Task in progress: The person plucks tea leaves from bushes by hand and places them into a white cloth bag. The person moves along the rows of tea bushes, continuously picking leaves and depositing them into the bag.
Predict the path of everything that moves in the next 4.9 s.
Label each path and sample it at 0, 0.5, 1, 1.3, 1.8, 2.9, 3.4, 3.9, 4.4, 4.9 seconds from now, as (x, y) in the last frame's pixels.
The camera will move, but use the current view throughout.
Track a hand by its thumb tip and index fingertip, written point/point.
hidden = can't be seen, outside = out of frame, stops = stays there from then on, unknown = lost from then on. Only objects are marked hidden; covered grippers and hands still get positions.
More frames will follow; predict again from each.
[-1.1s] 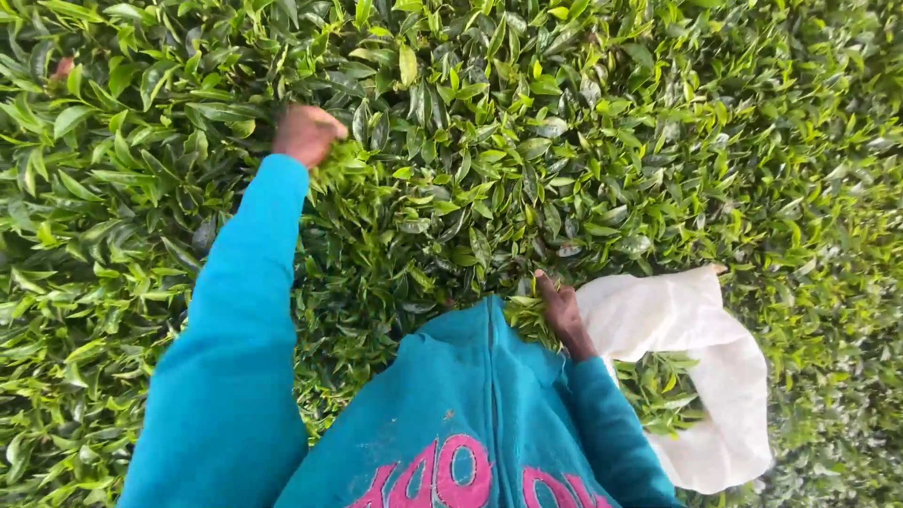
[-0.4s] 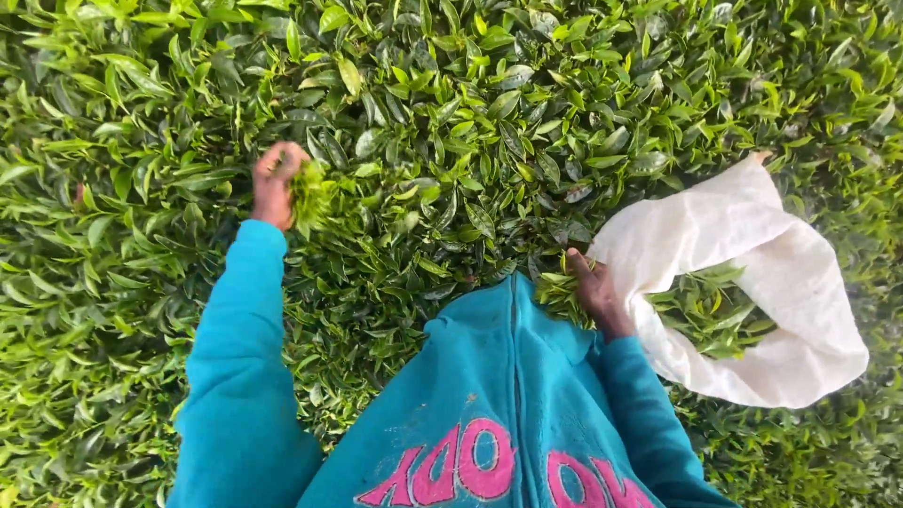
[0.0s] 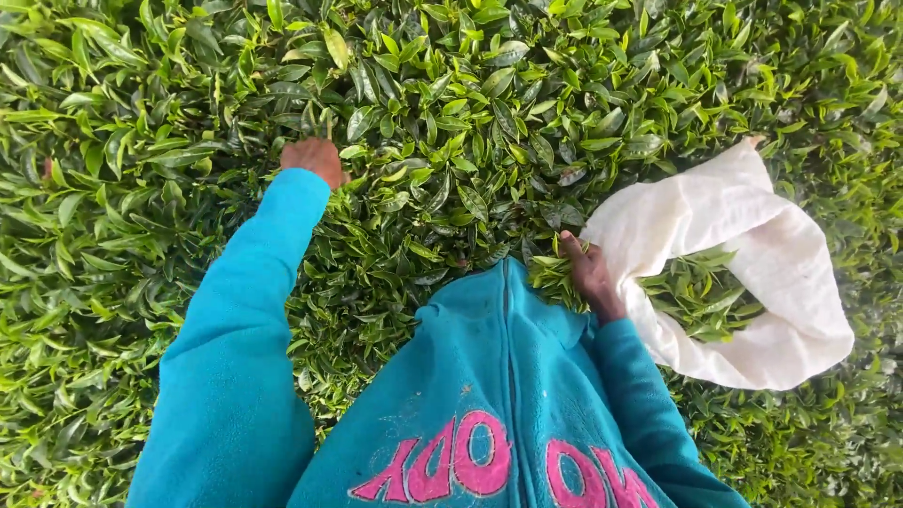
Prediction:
white cloth bag: (720, 271) (721, 267) (729, 258) (732, 263) (732, 269) (717, 274) (732, 270) (739, 268) (724, 271) (723, 273)
bunch of plucked tea leaves: (333, 195) (318, 182) (333, 216) (352, 242) (358, 247) (515, 107) hidden hidden hidden hidden
bunch of plucked tea leaves: (555, 278) (558, 283) (562, 280) (561, 277) (570, 287) hidden (592, 303) (588, 309) (570, 341) (569, 336)
left hand: (341, 167)/(326, 177) (334, 147)/(333, 158) (359, 192)/(357, 179) (387, 226)/(390, 217) (387, 219)/(393, 224) (527, 93)/(521, 100) (470, 153)/(463, 165) (479, 253)/(467, 261) (445, 118)/(441, 116) (496, 226)/(481, 202)
right hand: (563, 231)/(559, 258) (570, 234)/(558, 255) (571, 236)/(563, 260) (574, 233)/(564, 260) (583, 243)/(571, 269) (623, 236)/(621, 243) (607, 249)/(586, 269) (599, 265)/(591, 296) (579, 302)/(575, 329) (575, 298)/(571, 323)

